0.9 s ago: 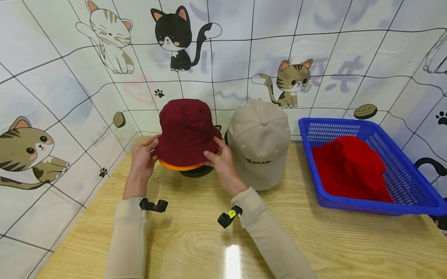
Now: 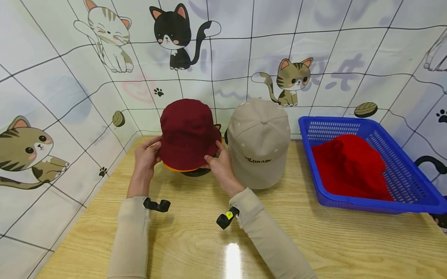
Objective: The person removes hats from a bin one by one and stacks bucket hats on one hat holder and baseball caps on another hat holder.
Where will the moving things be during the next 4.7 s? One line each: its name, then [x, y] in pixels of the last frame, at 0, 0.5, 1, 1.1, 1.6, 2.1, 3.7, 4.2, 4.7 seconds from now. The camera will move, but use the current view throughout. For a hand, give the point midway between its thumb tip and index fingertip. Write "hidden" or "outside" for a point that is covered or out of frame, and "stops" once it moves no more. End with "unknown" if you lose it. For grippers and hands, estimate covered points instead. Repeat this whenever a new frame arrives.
bright red bucket hat: [350, 167] [350, 167] [350, 167] [350, 167] [350, 167] [350, 167] [338, 163] [347, 162] [337, 137]
left hand: [164, 140] [162, 142] [165, 128] [194, 136] [306, 188] [333, 183] [309, 154] [316, 156] [287, 144]
right hand: [214, 147] [211, 150] [232, 154] [260, 148] [354, 151] [368, 154] unknown

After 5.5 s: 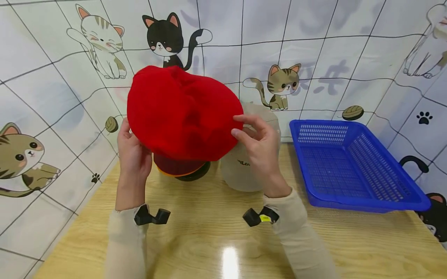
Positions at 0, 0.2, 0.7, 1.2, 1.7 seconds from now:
bright red bucket hat: [183, 114] [173, 113] [174, 114] [176, 120] hidden
right hand: [236, 123] [218, 121] [212, 115] [209, 126] unknown

